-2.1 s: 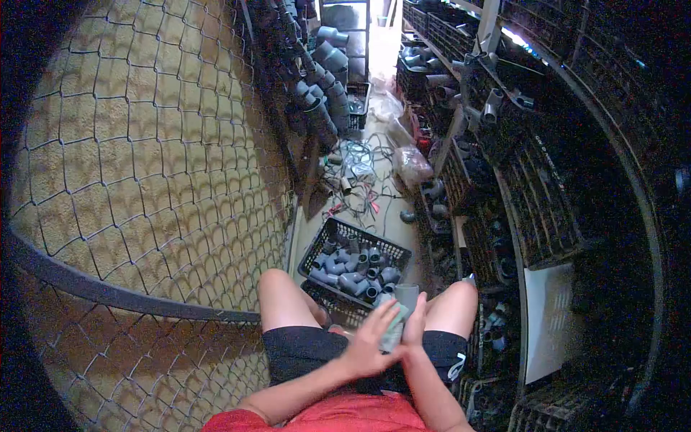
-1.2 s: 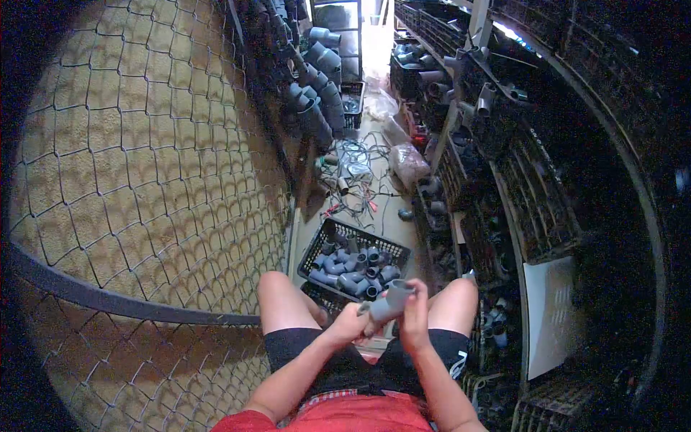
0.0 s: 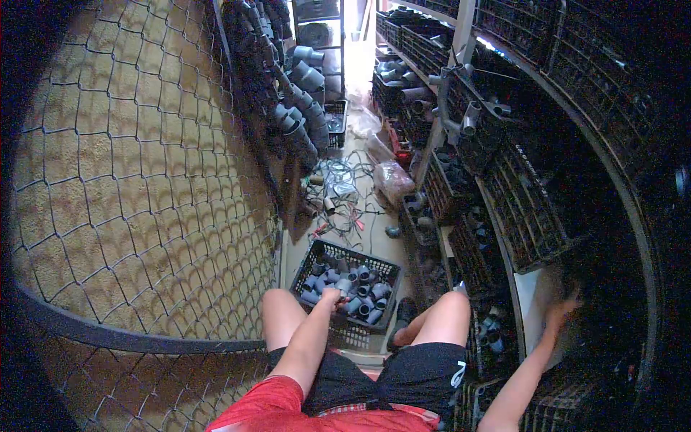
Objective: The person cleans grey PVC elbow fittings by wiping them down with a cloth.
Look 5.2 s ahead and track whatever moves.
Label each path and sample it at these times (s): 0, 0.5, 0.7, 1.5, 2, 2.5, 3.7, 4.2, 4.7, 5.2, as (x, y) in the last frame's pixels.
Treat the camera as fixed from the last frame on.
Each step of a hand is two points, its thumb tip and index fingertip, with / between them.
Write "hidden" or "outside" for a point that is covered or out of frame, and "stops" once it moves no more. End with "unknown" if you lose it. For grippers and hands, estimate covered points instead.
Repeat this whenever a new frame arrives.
pale green cloth: (339, 297) (339, 295) (339, 293) (378, 326) (393, 329) (369, 325) (373, 377) (353, 320) (376, 360) (373, 366)
grey PVC elbow fitting: hidden (573, 301) (555, 315) (385, 303) (396, 320) (388, 319) (379, 359) (396, 326) (389, 342) (389, 344)
left hand: (342, 292)/(344, 293) (341, 294)/(343, 295) (340, 293)/(336, 290) (385, 328)/(374, 300) (397, 333)/(388, 298) (375, 328)/(382, 305) (391, 366)/(388, 362) (378, 330)/(357, 300) (388, 357)/(387, 340) (371, 352)/(375, 344)
right hand: (558, 288)/(576, 280) (568, 307)/(580, 305) (562, 332)/(554, 318) (390, 301)/(385, 293) (409, 312)/(391, 304) (409, 321)/(409, 307) (392, 340)/(390, 344) (410, 318)/(400, 310) (380, 345)/(380, 329) (380, 344)/(377, 333)

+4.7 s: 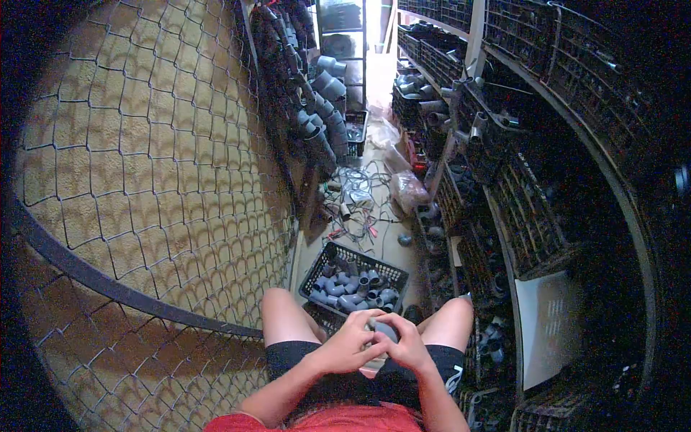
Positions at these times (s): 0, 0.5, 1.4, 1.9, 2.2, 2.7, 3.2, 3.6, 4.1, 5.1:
pale green cloth: (371, 348) (368, 352) (368, 354) (376, 329) (378, 317) (394, 306) (387, 340) (379, 328) (381, 331) (345, 290)
grey PVC elbow fitting: (385, 332) (386, 334) (387, 323) (392, 316) (398, 300) (394, 316) (401, 350) (388, 324) (403, 338) hidden
left hand: (383, 346)/(384, 331) (367, 339)/(372, 331) (373, 341)/(370, 329) (371, 333)/(366, 326) (392, 336)/(389, 319) (394, 326)/(394, 298) (394, 357)/(384, 343) (394, 329)/(384, 326) (392, 330)/(388, 323) (347, 283)/(351, 291)
right hand: (376, 334)/(378, 319) (376, 332)/(375, 322) (406, 306)/(380, 310) (421, 307)/(392, 303) (408, 303)/(404, 289) (403, 310)/(395, 299) (399, 321)/(380, 320) (389, 323)/(387, 310) (423, 319)/(408, 323) (564, 279)/(578, 275)

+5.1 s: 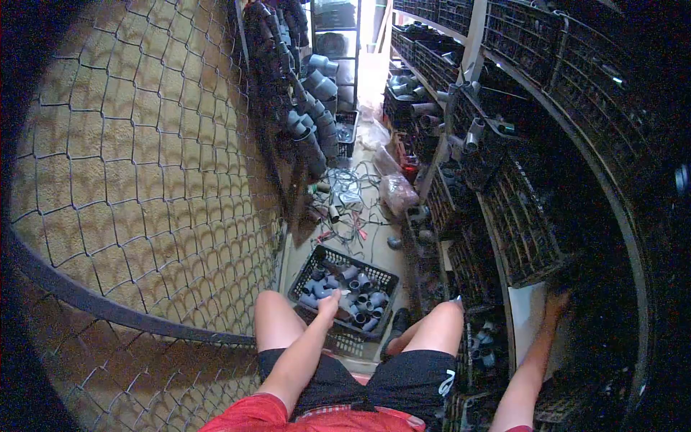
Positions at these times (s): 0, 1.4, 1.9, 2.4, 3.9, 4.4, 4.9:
pale green cloth: (336, 296) (373, 307) (375, 337) (375, 372) (365, 381) (367, 342) (388, 334)
grey PVC elbow fitting: hidden (384, 316) (390, 335) (385, 357) (383, 358) (375, 354) (394, 323)
left hand: (338, 289)/(342, 297) (376, 332)/(373, 306) (387, 345)/(384, 314) (384, 381)/(405, 361) (391, 364)/(385, 358) (386, 348)/(386, 351) (384, 338)/(378, 316)
right hand: (556, 284)/(569, 280) (390, 321)/(386, 308) (387, 341)/(391, 316) (388, 370)/(372, 343) (428, 337)/(406, 341) (391, 335)/(384, 340) (420, 315)/(401, 313)

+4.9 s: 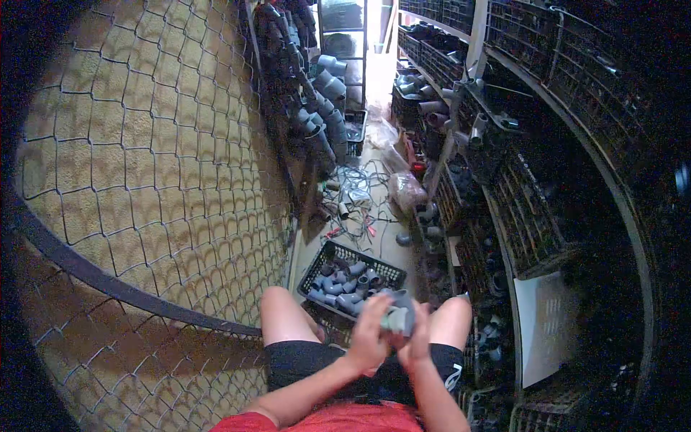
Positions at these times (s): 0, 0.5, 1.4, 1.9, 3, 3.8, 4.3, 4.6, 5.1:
pale green cloth: (395, 320) (372, 339) (366, 329) (382, 337) (358, 301) (422, 309) (406, 321) (373, 354) (387, 347)
grey PVC elbow fitting: (402, 311) (391, 319) (387, 326) (397, 327) hidden hidden hidden hidden hidden
grey PVC elbow fitting: hidden hidden hidden hidden (572, 291) (428, 303) (408, 333) (402, 324) (401, 347)
left hand: (391, 325)/(385, 303) (376, 320)/(383, 301) (389, 332)/(383, 315) (392, 332)/(391, 321) (364, 299)/(364, 298) (413, 325)/(418, 303) (402, 333)/(404, 320) (395, 327)/(396, 320) (397, 350)/(402, 333)
right hand: (427, 303)/(408, 301) (402, 318)/(395, 309) (400, 326)/(404, 309) (406, 321)/(414, 309) (566, 288)/(577, 283) (441, 298)/(426, 296) (420, 311)/(418, 290) (412, 313)/(419, 288) (402, 322)/(394, 311)

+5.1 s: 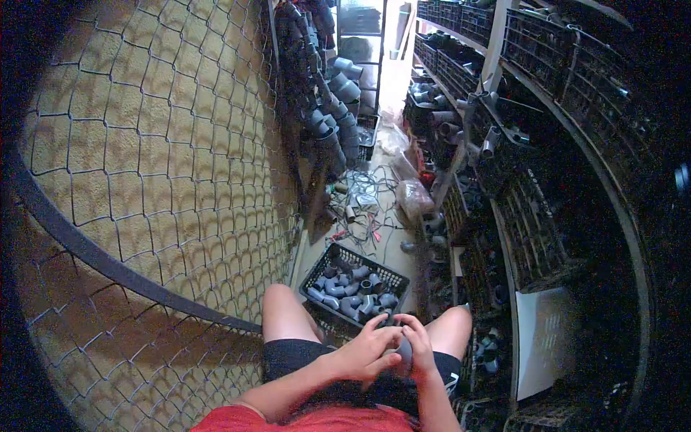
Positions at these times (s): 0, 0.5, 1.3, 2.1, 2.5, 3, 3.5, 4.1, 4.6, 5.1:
pale green cloth: (389, 351) (366, 374) (390, 344) (379, 356) (375, 362) (407, 340) (402, 312) (393, 336) (378, 357) (370, 371)
grey PVC elbow fitting: (402, 352) (398, 360) (414, 324) (388, 345) (397, 330) (416, 318) (399, 362) (393, 360) (390, 360) (386, 358)
left hand: (398, 355)/(404, 338) (396, 340)/(392, 333) (395, 346)/(399, 315) (392, 353)/(389, 346) (386, 336)/(384, 328) (414, 337)/(415, 311) (407, 315)/(408, 302) (389, 351)/(397, 338) (384, 355)/(388, 354) (382, 361)/(385, 356)
right hand: (404, 328)/(397, 316) (401, 325)/(380, 328) (448, 312)/(424, 296) (433, 331)/(417, 342) (402, 319)/(410, 302) (417, 310)/(416, 299) (415, 334)/(404, 310) (413, 336)/(396, 306) (401, 336)/(387, 307) (389, 329)/(380, 303)

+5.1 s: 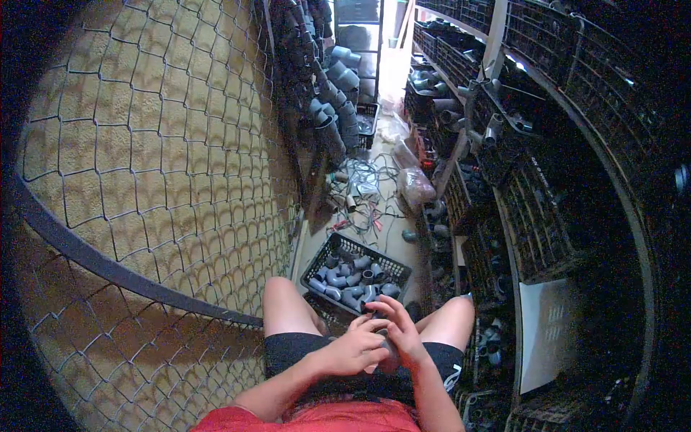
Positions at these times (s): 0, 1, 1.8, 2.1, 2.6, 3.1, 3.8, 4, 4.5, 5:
pale green cloth: (373, 365) (381, 342) (411, 322) (388, 302) (386, 325) (361, 308) (366, 306) (359, 308) (387, 309) (422, 335)
grey PVC elbow fitting: (389, 352) (409, 312) (417, 328) (396, 330) (402, 317) (364, 283) hidden hidden hidden hidden
grey PVC elbow fitting: hidden hidden hidden hidden hidden hidden hidden (580, 354) (497, 326) (410, 353)
left hand: (384, 355)/(387, 350) (382, 322)/(382, 317) (406, 327)/(419, 306) (394, 306)/(395, 286) (397, 331)/(401, 318) (358, 278)/(361, 288) (368, 282)/(367, 292) (364, 287)/(360, 295) (377, 284)/(378, 279) (406, 339)/(412, 318)
right hand: (391, 322)/(382, 295) (430, 299)/(432, 292) (430, 308)/(422, 293) (410, 309)/(397, 308) (402, 309)/(403, 304) (540, 293)/(542, 286) (584, 335)/(595, 338) (581, 349)/(589, 352) (519, 328)/(512, 319) (410, 317)/(403, 304)

